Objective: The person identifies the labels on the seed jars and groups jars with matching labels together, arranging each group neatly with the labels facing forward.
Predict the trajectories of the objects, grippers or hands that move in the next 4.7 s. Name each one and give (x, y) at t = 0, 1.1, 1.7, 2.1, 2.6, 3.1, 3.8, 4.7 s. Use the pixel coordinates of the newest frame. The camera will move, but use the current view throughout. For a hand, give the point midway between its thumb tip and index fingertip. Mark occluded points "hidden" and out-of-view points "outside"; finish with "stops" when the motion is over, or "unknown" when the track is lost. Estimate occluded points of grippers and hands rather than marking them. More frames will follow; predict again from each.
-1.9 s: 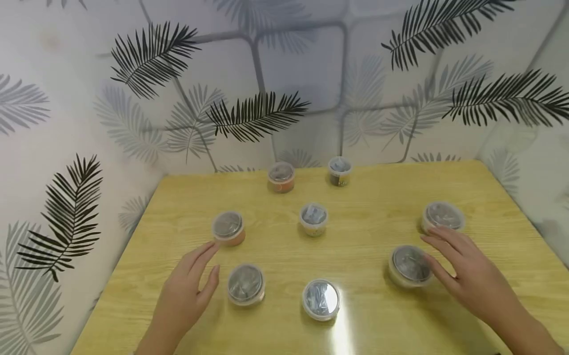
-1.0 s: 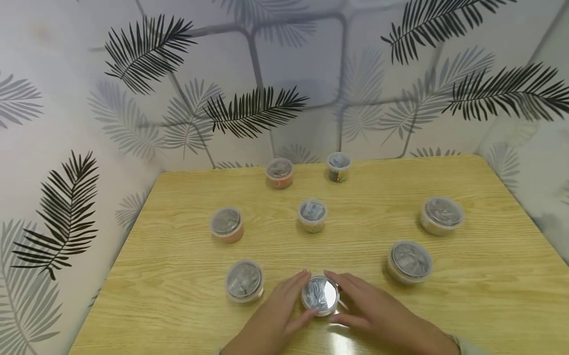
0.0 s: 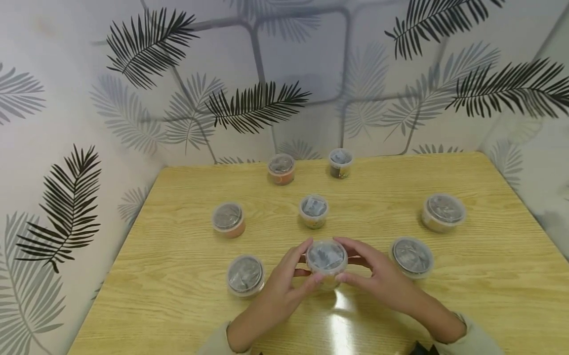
right hand: (333, 251) (336, 240) (330, 245) (334, 241) (332, 243) (330, 245) (333, 243) (336, 239)

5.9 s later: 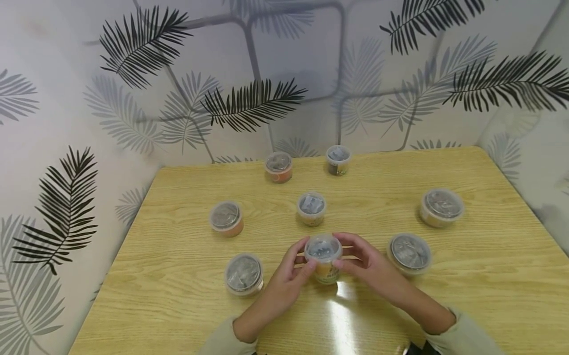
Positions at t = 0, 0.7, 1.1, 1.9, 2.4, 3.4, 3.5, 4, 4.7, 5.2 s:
wide clear seed jar with gray foil top: (410, 254) (410, 254) (410, 254) (410, 254) (410, 254) (410, 254) (410, 254) (405, 251) (397, 235) (386, 231)
left hand: (312, 244) (319, 251) (317, 250) (317, 247) (328, 243) (390, 250) (392, 250) (388, 241) (379, 224) (370, 220)
right hand: (331, 243) (328, 254) (324, 254) (325, 252) (353, 236) (408, 234) (407, 236) (406, 239) (401, 221) (388, 215)

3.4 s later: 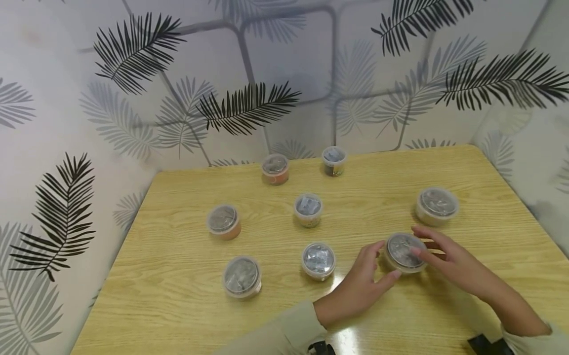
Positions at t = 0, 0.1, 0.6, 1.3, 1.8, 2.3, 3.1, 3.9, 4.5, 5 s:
wide clear seed jar with gray foil top: (405, 253) (405, 253) (399, 250) (390, 234) (379, 230) (371, 226) (371, 230) (383, 236) (408, 249) (416, 259)
left hand: (385, 249) (387, 249) (383, 241) (373, 224) (365, 220) (352, 213) (355, 217) (367, 225) (393, 239) (402, 249)
right hand: (403, 233) (402, 235) (401, 238) (396, 221) (382, 215) (382, 212) (378, 215) (390, 226) (412, 238) (419, 248)

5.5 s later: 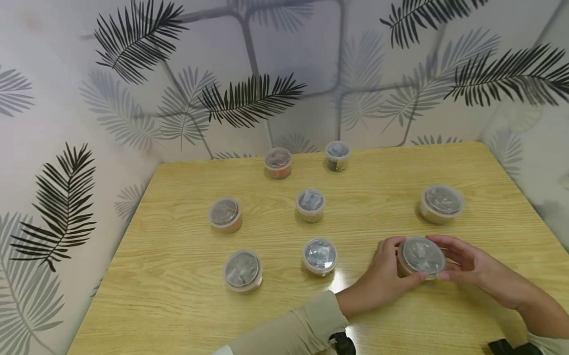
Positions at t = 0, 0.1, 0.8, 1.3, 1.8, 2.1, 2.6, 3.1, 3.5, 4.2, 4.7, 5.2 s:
wide clear seed jar with gray foil top: (442, 204) (442, 204) (440, 205) (426, 209) (406, 215) (410, 205) (427, 205) (455, 222) (472, 239) (481, 250) (476, 258) (472, 258)
left hand: (407, 248) (406, 246) (402, 217) (395, 211) (388, 208) (388, 199) (406, 201) (433, 218) (448, 233) (462, 244) (453, 254) (447, 255)
right hand: (424, 248) (425, 245) (442, 198) (425, 201) (411, 207) (416, 200) (430, 201) (457, 215) (471, 229) (478, 236) (469, 244) (466, 246)

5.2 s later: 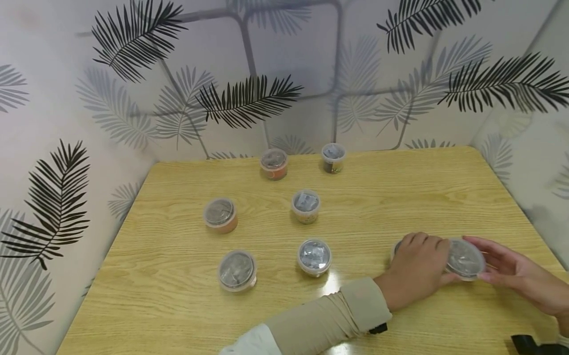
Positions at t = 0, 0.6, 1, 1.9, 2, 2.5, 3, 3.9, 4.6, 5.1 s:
small clear lidded seed jar with yellow label: (306, 206) (306, 206) (306, 206) (306, 206) (306, 206) (306, 205) (303, 205) (286, 228) (284, 247) (282, 254)
left hand: (440, 257) (423, 239) (360, 208) (297, 198) (298, 199) (297, 200) (295, 199) (279, 221) (278, 239) (278, 247)
right hand: (458, 248) (457, 221) (385, 219) (323, 204) (321, 202) (313, 199) (310, 199) (293, 222) (290, 239) (287, 246)

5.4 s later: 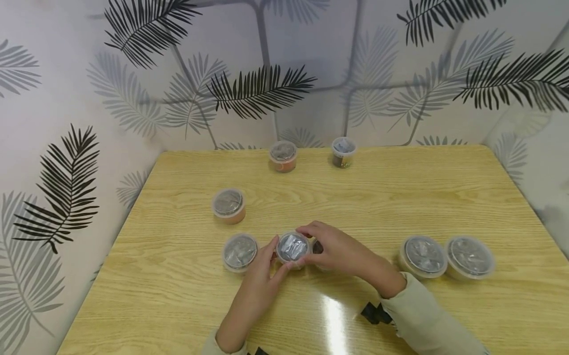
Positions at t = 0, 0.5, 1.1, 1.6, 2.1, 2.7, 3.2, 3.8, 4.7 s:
small clear seed jar with dark and yellow label: (343, 152) (343, 152) (343, 152) (343, 152) (343, 152) (343, 152) (343, 151) (358, 151) (356, 196)
left hand: (287, 243) (286, 244) (281, 241) (311, 195) (323, 141) (332, 140) (339, 150) (346, 144) (336, 191)
right hand: (297, 241) (296, 243) (310, 237) (341, 203) (358, 145) (348, 144) (343, 151) (353, 149) (358, 190)

